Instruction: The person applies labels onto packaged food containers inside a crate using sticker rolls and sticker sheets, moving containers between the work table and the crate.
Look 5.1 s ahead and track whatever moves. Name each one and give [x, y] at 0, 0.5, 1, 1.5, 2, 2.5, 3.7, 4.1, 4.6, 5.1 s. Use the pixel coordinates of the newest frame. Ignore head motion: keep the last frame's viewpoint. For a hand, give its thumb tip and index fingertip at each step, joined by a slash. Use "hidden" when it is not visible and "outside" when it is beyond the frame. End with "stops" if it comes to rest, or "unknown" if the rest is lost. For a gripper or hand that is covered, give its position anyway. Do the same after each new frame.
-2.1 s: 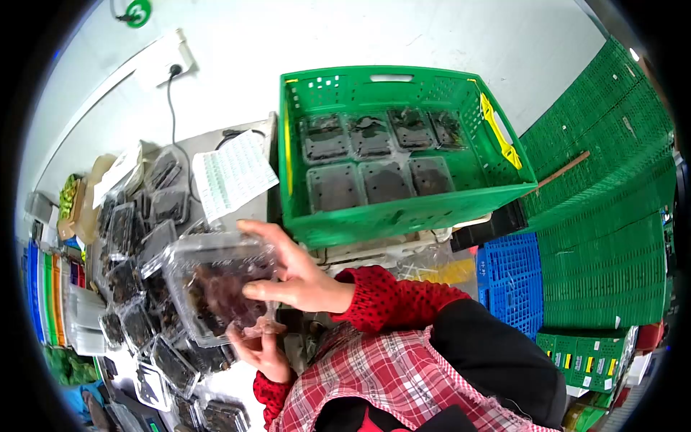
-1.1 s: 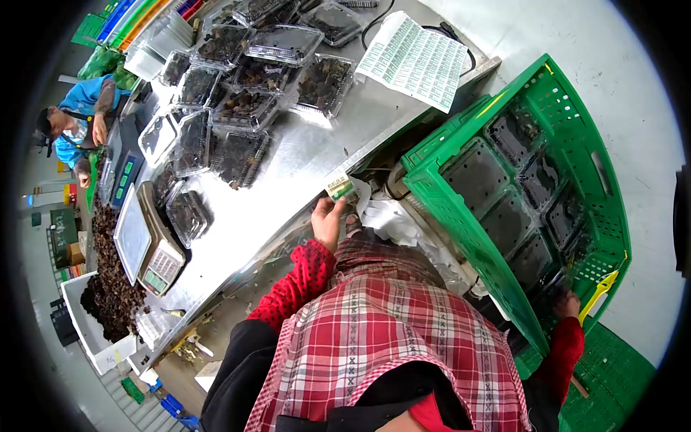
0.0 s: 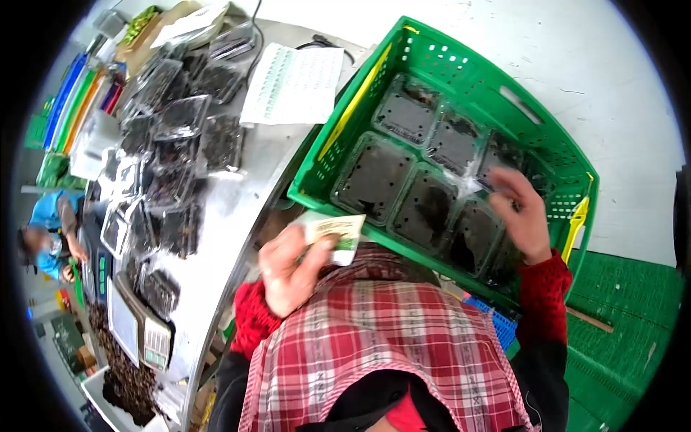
strip of green and white labels: [335, 238] [356, 249] [310, 250] [367, 262] [399, 252] [390, 249] [434, 212] [433, 197] [392, 195] [405, 174]
green and white product label: hidden [370, 193] [373, 179] stops
green and white product label: hidden hidden hidden hidden [411, 235] [433, 212] stops
green and white product label: hidden hidden hidden hidden hidden hidden hidden [441, 183] [427, 91] [414, 106]
left hand: [322, 241]/[326, 229] [350, 270]/[350, 256] [309, 266]/[311, 251] [370, 276]/[368, 260] [388, 265]/[378, 257] [379, 269]/[383, 259] [428, 231]/[425, 228] [428, 210]/[428, 195] [396, 208]/[389, 209] [392, 195]/[393, 180]
right hand: [489, 198]/[493, 174] [389, 172]/[381, 158] [387, 173]/[401, 153] [381, 259]/[382, 242] [426, 231]/[431, 231] [437, 204]/[455, 186] [460, 135]/[470, 126] [457, 183]/[451, 166] [428, 88]/[438, 77] [428, 148]/[420, 143]

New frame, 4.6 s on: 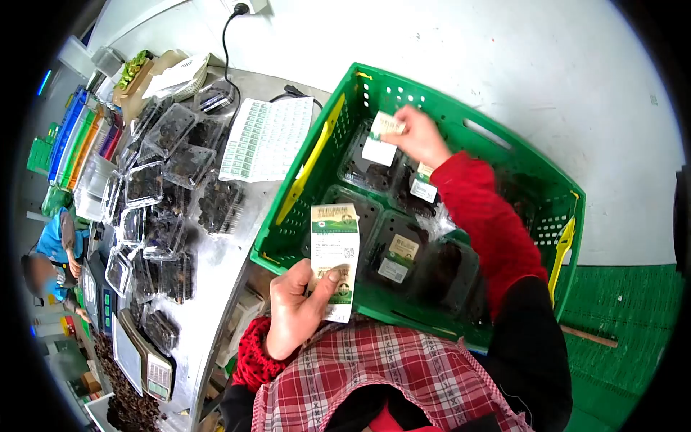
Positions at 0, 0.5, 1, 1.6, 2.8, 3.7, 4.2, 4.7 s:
strip of green and white labels: [334, 259] [330, 238] [419, 268] [454, 259] [459, 291] [479, 317] [495, 297] [499, 271]
green and white product label: [383, 139] [375, 153] stops
green and white product label: hidden [358, 240] [385, 240] [476, 196] stops
green and white product label: hidden hidden hidden hidden [522, 243] [458, 286] stops
green and white product label: hidden hidden hidden hidden hidden hidden [453, 275] [514, 221]
left hand: [336, 272]/[332, 271] [331, 260]/[330, 247] [388, 253]/[386, 244] [406, 270]/[410, 258] [415, 284]/[416, 274] [434, 304]/[429, 300] [442, 282]/[429, 281] [445, 277]/[450, 264]
right hand: [384, 136]/[394, 122] [358, 215]/[351, 210] [407, 247]/[409, 231] [471, 199]/[485, 170] [520, 230]/[522, 224] [554, 215]/[552, 208] [464, 274]/[463, 266] [510, 223]/[526, 212]

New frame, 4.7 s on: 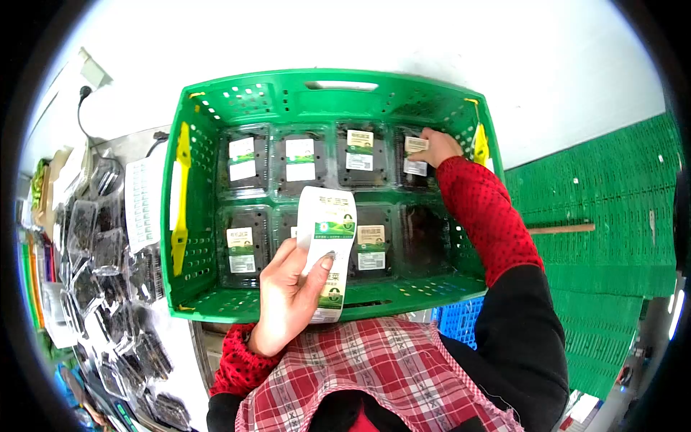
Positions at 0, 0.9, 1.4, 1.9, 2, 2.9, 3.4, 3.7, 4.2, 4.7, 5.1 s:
strip of green and white labels: [326, 248] [346, 259] [314, 260] [202, 368] [203, 361] [197, 343] [195, 335] stops
sheet of small green stickers: [144, 202] [144, 202] [144, 202] [144, 202] [144, 202] [148, 199] [62, 302] [57, 320] [71, 308] [83, 299] [132, 272]
green and white product label: hidden [436, 208] [430, 242] stops
left hand: [326, 259]/[327, 243] [341, 274]/[336, 271] [308, 286]/[308, 276] [205, 366]/[207, 371] [194, 363]/[209, 369] [139, 237]/[141, 243] [50, 317]/[47, 312] unknown
right hand: [412, 160]/[425, 141] [440, 198]/[446, 195] [374, 218]/[374, 186] [198, 361]/[185, 352] [187, 363]/[165, 360] [178, 352]/[163, 342] [73, 268]/[49, 244] [44, 273]/[33, 262] [73, 278]/[66, 253] unknown

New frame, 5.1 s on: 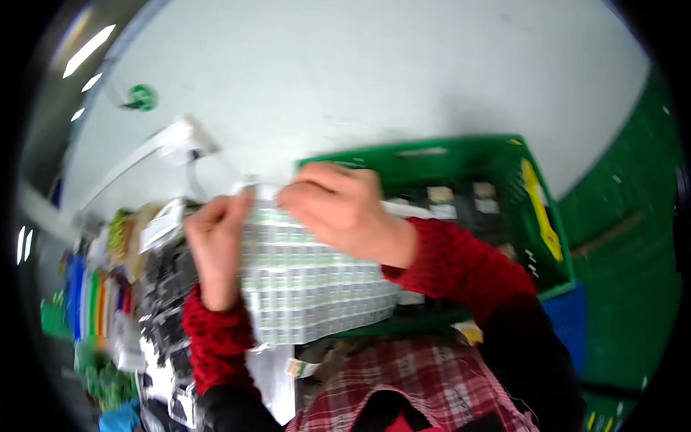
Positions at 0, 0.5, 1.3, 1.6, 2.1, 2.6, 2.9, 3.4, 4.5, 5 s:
sheet of small green stickers: [313, 270] [290, 287] [279, 296] [278, 298] [239, 328] [236, 322] [232, 291] [291, 317] [295, 329] [278, 326]
left hand: [243, 193]/[239, 223] [191, 263]/[206, 281] [180, 315]/[188, 306] [183, 327]/[185, 317] [179, 327]/[169, 326] [147, 344]/[139, 333] [122, 329]/[134, 341] [167, 313]/[171, 305] [210, 318]/[211, 314] [194, 323]/[196, 319]
right hand: [294, 203]/[292, 200] [485, 190]/[495, 190] [406, 208]/[410, 198] [378, 206]/[382, 192] [195, 311]/[172, 292] [427, 211]/[433, 211] [499, 253]/[503, 257] [455, 217]/[458, 209] [342, 294]/[334, 286] [465, 265]/[465, 264]

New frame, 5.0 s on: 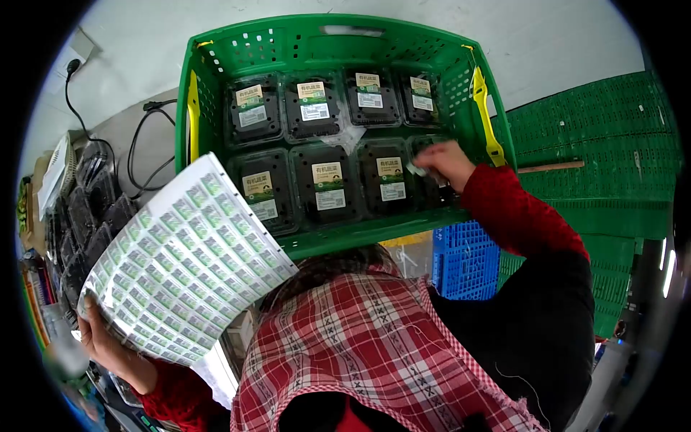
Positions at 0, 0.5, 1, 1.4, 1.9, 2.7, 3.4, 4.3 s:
sheet of small green stickers: [184, 265] [187, 266] [192, 279] [153, 268] [165, 145] stops
clear clamshell box of dark fungus: hidden hidden hidden hidden [140, 294] [164, 268] [162, 343] [179, 329]
clear clamshell box of dark fungus: hidden hidden hidden hidden [137, 399] [129, 395] [144, 405] [190, 390]
left hand: [84, 297]/[87, 289] [86, 309]/[86, 299] [97, 334]/[96, 322] [92, 344]/[88, 337] [156, 251]/[142, 256] [138, 367]/[140, 366] [150, 401]/[156, 394] [193, 399]/[190, 383]
right hand: [415, 162]/[414, 161] [396, 174]/[409, 170] [355, 175]/[366, 163] [296, 182]/[298, 164] [131, 302]/[101, 273] [159, 269]/[145, 248] [145, 336]/[152, 337] [155, 320]/[158, 319]

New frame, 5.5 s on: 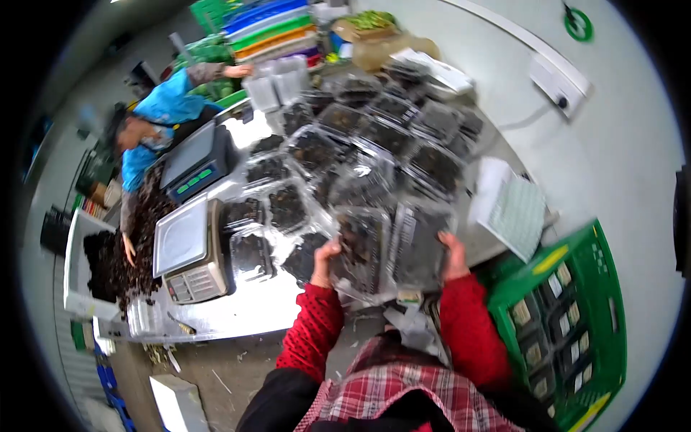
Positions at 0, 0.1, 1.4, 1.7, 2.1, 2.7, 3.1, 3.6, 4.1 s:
clear clamshell box of dark fungus: [421, 244] [419, 258] [578, 348] [579, 350] [579, 350] [579, 350] [579, 350] [579, 350] hidden
clear clamshell box of dark fungus: [361, 251] [348, 256] [569, 316] [569, 316] [569, 316] [569, 316] [569, 316] [569, 316] hidden
clear clamshell box of dark fungus: hidden hidden [433, 252] [410, 237] [381, 249] [322, 200] [371, 240] [358, 258] [606, 339]
clear clamshell box of dark fungus: [306, 257] [306, 257] [306, 257] [306, 257] [313, 258] [255, 245] [309, 278] [294, 277] [505, 246]
left hand: [333, 246]/[347, 238] [314, 263]/[319, 254] [585, 289]/[588, 263] [407, 246]/[389, 227] [311, 257]/[287, 256] [239, 240]/[241, 243] [288, 265]/[281, 264] [277, 268]/[287, 266] [497, 224]/[504, 230]
right hand: [443, 233]/[427, 232] [447, 238]/[428, 234] [594, 347]/[600, 349] [462, 315]/[468, 286] [403, 243]/[423, 245] [326, 196]/[342, 188] [374, 236]/[378, 227] [348, 252]/[352, 243] [605, 345]/[606, 316]

